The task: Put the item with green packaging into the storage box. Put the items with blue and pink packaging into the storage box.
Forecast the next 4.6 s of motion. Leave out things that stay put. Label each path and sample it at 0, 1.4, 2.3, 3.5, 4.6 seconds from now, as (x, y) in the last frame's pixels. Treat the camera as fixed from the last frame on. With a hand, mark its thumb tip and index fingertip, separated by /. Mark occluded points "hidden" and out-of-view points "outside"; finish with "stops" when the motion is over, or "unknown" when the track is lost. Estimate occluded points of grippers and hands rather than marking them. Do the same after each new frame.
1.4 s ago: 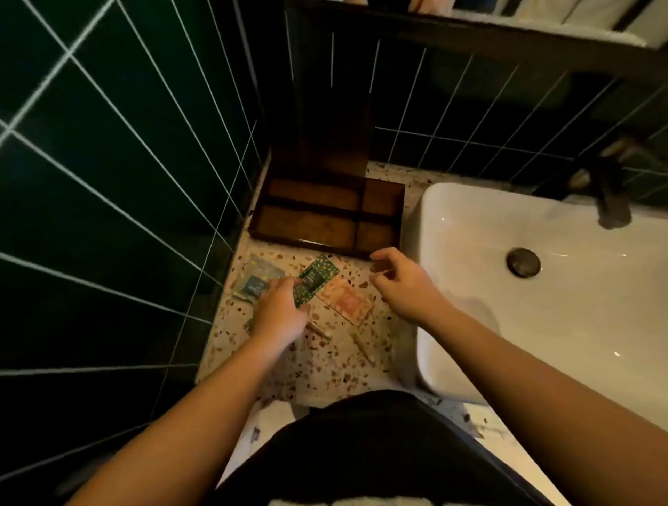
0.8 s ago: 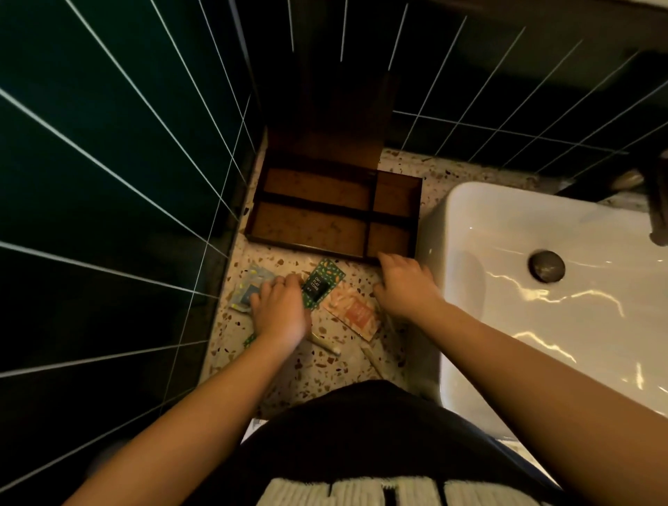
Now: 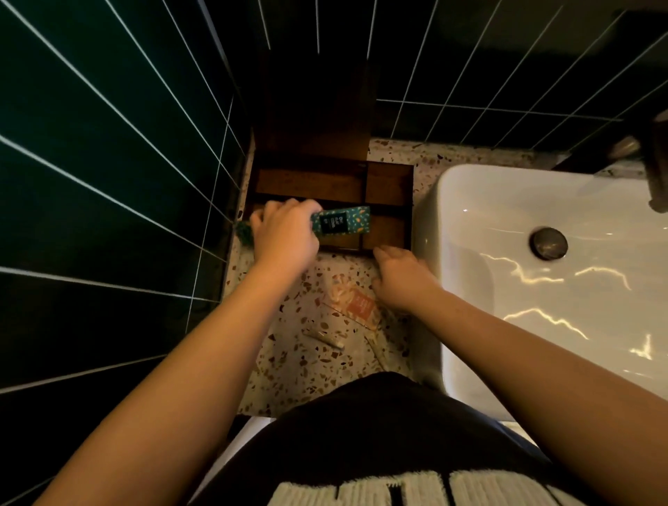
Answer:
green patterned packet: (324, 222) (305, 218) (313, 215) stops
blue sachet: (253, 285) (253, 285) (268, 286) (282, 218) (271, 211)
pink sachet: (355, 304) (355, 304) (346, 294) (308, 222) (307, 227)
left hand: (305, 222)/(318, 204) (336, 239)/(327, 229) (267, 293)/(252, 264) (268, 214)/(275, 198) (285, 233)/(276, 208)
right hand: (373, 279)/(375, 245) (370, 279)/(374, 243) (358, 307)/(364, 282) (326, 216)/(315, 208) (320, 251)/(310, 238)

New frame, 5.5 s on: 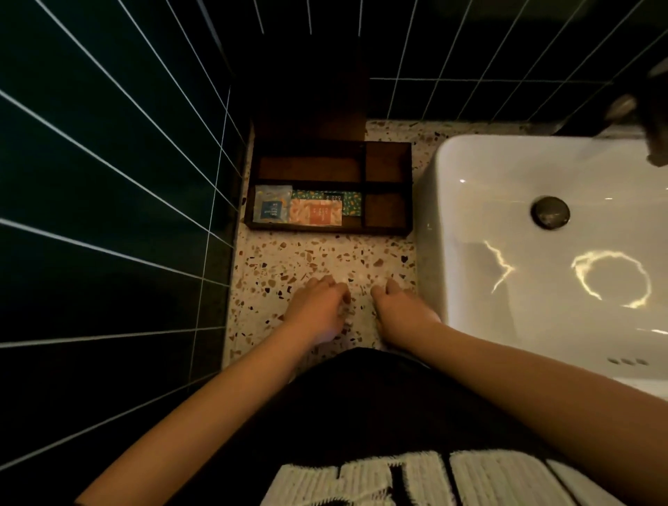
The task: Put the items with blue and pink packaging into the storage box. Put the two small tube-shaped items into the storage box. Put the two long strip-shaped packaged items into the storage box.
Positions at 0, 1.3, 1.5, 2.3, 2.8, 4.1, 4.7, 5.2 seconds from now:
small cream tube: hidden (313, 270) (306, 247) (342, 206) (346, 212) stops
small cream tube: hidden (349, 312) (351, 278) (356, 199) (355, 211) stops
left hand: (342, 314)/(348, 297) (318, 269)/(314, 265) (317, 249)/(315, 243) (341, 198)/(340, 194) (342, 204)/(339, 196) (612, 271)/(610, 268) outside outside
right hand: (385, 320)/(375, 291) (358, 307)/(355, 300) (350, 285)/(353, 274) (358, 177)/(357, 181) (364, 195)/(361, 180) outside outside outside

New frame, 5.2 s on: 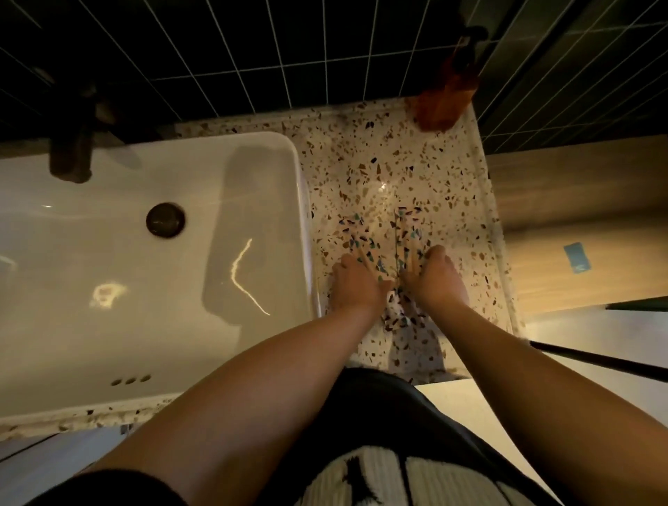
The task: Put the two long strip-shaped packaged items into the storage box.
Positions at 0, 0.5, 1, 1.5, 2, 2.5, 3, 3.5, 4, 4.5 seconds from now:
narrow long patterned packet: (360, 245) (386, 266) (324, 258) (7, 247) outside outside outside outside outside outside
wide long patterned packet: (411, 266) (435, 273) (415, 242) (130, 227) outside outside outside outside outside outside
left hand: (391, 279)/(351, 263) (377, 290)/(366, 288) (323, 284)/(324, 270) (27, 270)/(23, 263) outside outside outside outside outside outside
right hand: (403, 272)/(428, 260) (422, 277)/(430, 279) (403, 246)/(395, 247) (89, 239)/(98, 238) outside outside outside outside outside outside

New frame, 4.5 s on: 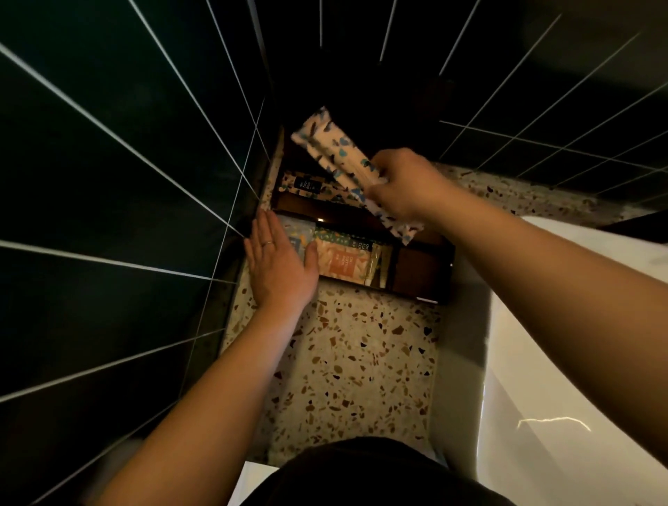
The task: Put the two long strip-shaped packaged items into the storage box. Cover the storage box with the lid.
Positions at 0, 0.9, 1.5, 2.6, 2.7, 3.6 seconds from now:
wide long patterned packet: (355, 173) (327, 199) (338, 198) (356, 206) (356, 206) hidden
dark translucent box lid: (360, 120) (360, 120) (360, 120) (360, 128) (360, 129) (337, 223)
left hand: (310, 240)/(266, 208) (309, 239)/(265, 210) (310, 238)/(266, 209) (323, 170)/(293, 128) (318, 167)/(291, 129) (249, 200)/(268, 191)
right hand: (362, 187)/(366, 163) (342, 211)/(342, 199) (342, 233)/(344, 215) (410, 192)/(416, 159) (409, 191)/(420, 159) (410, 231)/(409, 221)

